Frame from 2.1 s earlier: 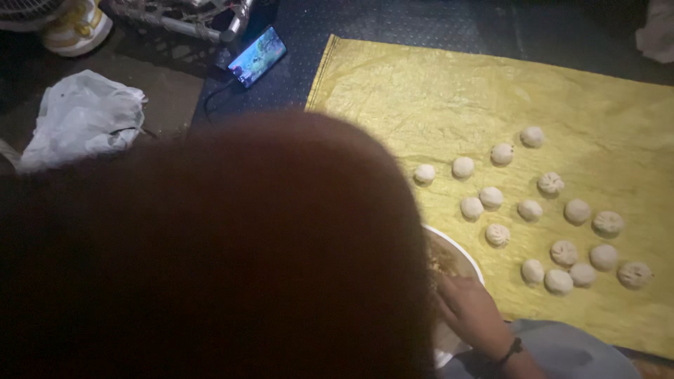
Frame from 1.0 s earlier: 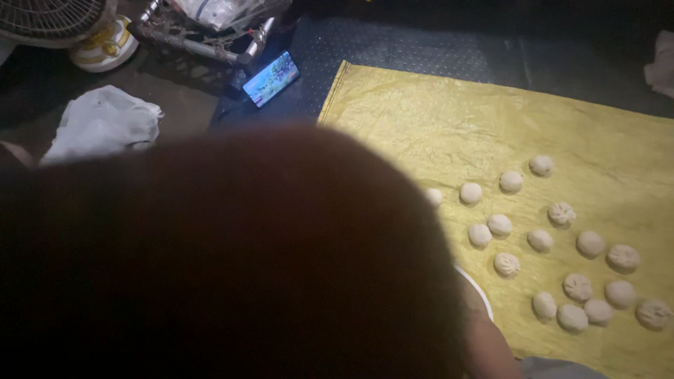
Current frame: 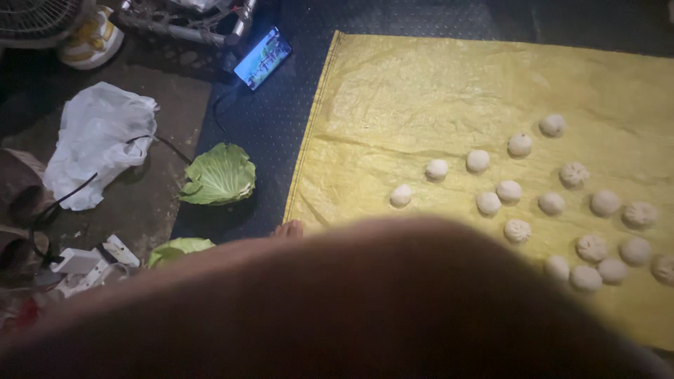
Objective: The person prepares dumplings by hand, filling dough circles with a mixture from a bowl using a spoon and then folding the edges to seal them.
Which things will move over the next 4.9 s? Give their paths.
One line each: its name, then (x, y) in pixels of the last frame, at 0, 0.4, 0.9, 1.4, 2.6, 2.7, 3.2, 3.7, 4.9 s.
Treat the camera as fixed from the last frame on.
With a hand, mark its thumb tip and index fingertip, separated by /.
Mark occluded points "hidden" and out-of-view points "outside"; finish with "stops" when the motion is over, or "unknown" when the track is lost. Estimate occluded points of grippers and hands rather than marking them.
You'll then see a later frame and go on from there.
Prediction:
round dough wrapper: hidden hidden hidden hidden (534, 222) (534, 222) (534, 222) (534, 222) (448, 278)
metal spoon: hidden hidden hidden (436, 283) (434, 288) (436, 283) (434, 282) (419, 273) (419, 273)
left hand: (310, 235)/(299, 228) (305, 236)/(297, 227) (307, 239)/(301, 230) (305, 239)/(302, 229) (305, 232)/(301, 227) (306, 232)/(302, 227) (308, 232)/(305, 225) (372, 226)/(385, 205) (399, 241)/(419, 251)
right hand: (440, 305)/(435, 281) (446, 303)/(439, 279) (447, 303)/(440, 276) (449, 307)/(442, 278) (446, 315)/(437, 284) (450, 313)/(439, 281) (438, 312)/(436, 278) (571, 251)/(577, 243) (460, 280)/(456, 271)

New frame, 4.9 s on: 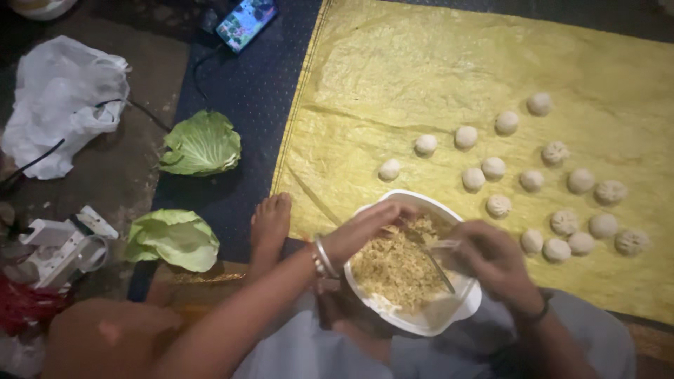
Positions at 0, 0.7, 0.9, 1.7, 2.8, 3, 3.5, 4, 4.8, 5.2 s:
round dough wrapper: (447, 246) (438, 253) (454, 272) (427, 271) (433, 252) (426, 268) (403, 280) (381, 263) (358, 234) (357, 236)
metal spoon: (436, 265) (436, 265) (436, 265) (436, 265) (436, 265) (436, 265) (436, 265) (424, 249) (415, 252) (384, 286)
left hand: (393, 210)/(414, 216) (418, 276)/(440, 261) (421, 281)/(439, 265) (416, 255)/(420, 246) (400, 251)/(421, 258) (380, 227)/(424, 251) (396, 243)/(434, 255) (382, 245)/(394, 252) (353, 221)/(367, 219) (353, 222)/(368, 219)
right hand: (458, 243)/(453, 234) (471, 235)/(477, 206) (469, 250)/(466, 214) (438, 265)/(443, 219) (465, 245)/(490, 202) (437, 286)/(448, 236) (430, 271)/(434, 221) (443, 265)/(441, 231) (437, 287)/(431, 262) (397, 316)/(394, 288)

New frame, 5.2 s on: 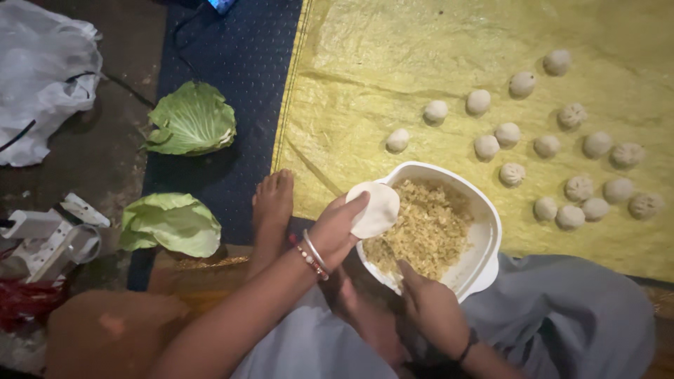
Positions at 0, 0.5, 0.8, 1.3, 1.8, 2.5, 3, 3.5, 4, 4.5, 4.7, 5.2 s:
round dough wrapper: (373, 210) (366, 205) (346, 199) (358, 202) (381, 220) (364, 206) (360, 206) (381, 216) (382, 216) (379, 212) (388, 215) (397, 212)
metal spoon: (396, 260) (395, 249) (397, 242) (421, 239) (409, 228) (411, 240) (430, 238) (410, 217) (393, 232) (416, 221) (404, 232) (432, 238)
left hand: (366, 195)/(381, 192) (356, 189)/(372, 188) (336, 183)/(348, 180) (349, 187)/(361, 185) (369, 197)/(390, 202) (354, 188)/(368, 187) (354, 189)/(366, 187) (368, 195)/(387, 194) (364, 198)/(382, 194) (354, 187)/(384, 183) (358, 185)/(389, 182) (365, 181)/(402, 178)
right hand: (407, 289)/(404, 262) (407, 258)/(394, 250) (406, 253)/(395, 242) (430, 255)/(422, 238) (432, 262)/(421, 236) (422, 261)/(412, 241) (445, 256)/(434, 239) (425, 251)/(421, 225) (400, 272)/(395, 239) (426, 261)/(425, 232) (415, 266)/(411, 240) (434, 266)/(432, 243)

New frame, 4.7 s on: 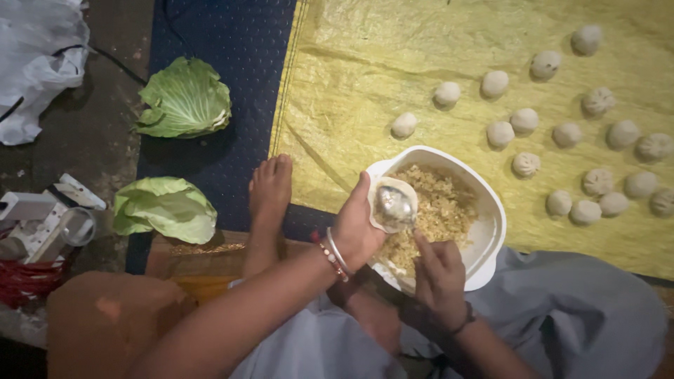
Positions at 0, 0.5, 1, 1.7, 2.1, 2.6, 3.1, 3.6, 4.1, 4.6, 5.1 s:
round dough wrapper: (393, 204) (403, 202) (407, 199) (408, 198) (403, 194) (400, 187) (399, 191) (400, 195) (401, 196) (406, 201) (406, 212)
metal spoon: (409, 222) (436, 229) (418, 222) (426, 208) (424, 210) (421, 202) (437, 207) (434, 208) (456, 216) (462, 216) (470, 246)
left hand: (363, 172)/(395, 170) (370, 168)/(409, 167) (373, 167)/(410, 165) (373, 165)/(413, 164) (362, 158)/(408, 162) (359, 154)/(408, 156) (362, 157)/(408, 157) (362, 161)/(408, 163) (364, 162)/(407, 164) (370, 165)/(413, 168) (383, 176)/(420, 187)
right hand: (419, 258)/(416, 231) (438, 257)/(438, 234) (431, 257)/(424, 231) (442, 247)/(438, 218) (441, 248)/(434, 218) (435, 248)/(434, 213) (450, 250)/(444, 220) (443, 251)/(435, 220) (458, 260)/(459, 235) (461, 261)/(461, 233) (462, 273)/(464, 243)

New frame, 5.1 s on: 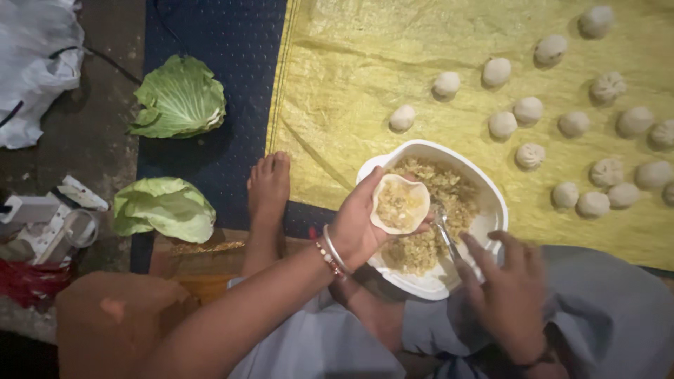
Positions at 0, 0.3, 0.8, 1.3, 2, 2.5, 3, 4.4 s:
round dough wrapper: (400, 204) (406, 209) (414, 218) stops
left hand: (376, 167)/(415, 178) (384, 173)/(423, 186) (401, 187)/(426, 191) (398, 190)/(429, 206) (400, 198)/(429, 209) (404, 201)/(418, 200) (418, 212)/(426, 208) (418, 216)/(423, 213)
right hand: (461, 266)/(462, 235) (445, 250)/(467, 201) (416, 232)/(441, 177) (460, 220)/(457, 198) (441, 234)/(442, 211) (438, 226)/(441, 213) (435, 219)/(442, 202) (435, 223)/(438, 210)

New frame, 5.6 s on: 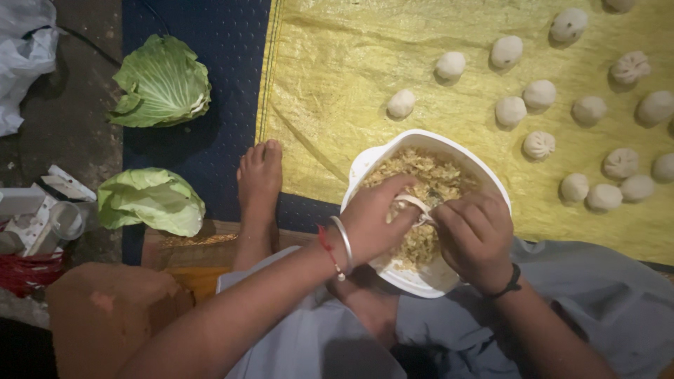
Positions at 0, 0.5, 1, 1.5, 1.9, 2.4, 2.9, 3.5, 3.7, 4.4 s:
round dough wrapper: (411, 213) (414, 213) (420, 213) (420, 213) (415, 213) (417, 213) (422, 214) (420, 213) (421, 212) (427, 216)
left hand: (413, 212)/(419, 192) (414, 214)/(421, 191) (415, 213)/(427, 198) (419, 206)/(429, 201) (420, 206)/(428, 197) (416, 211)/(427, 197) (417, 210)/(425, 200) (413, 207)/(418, 196) (412, 209)/(419, 201) (420, 208)/(432, 202)
right hand: (435, 216)/(437, 208) (423, 221)/(434, 213) (421, 224)/(439, 208) (431, 219)/(441, 212) (431, 220)/(438, 208) (419, 227)/(427, 214) (421, 224)/(435, 203) (413, 226)/(431, 208) stops

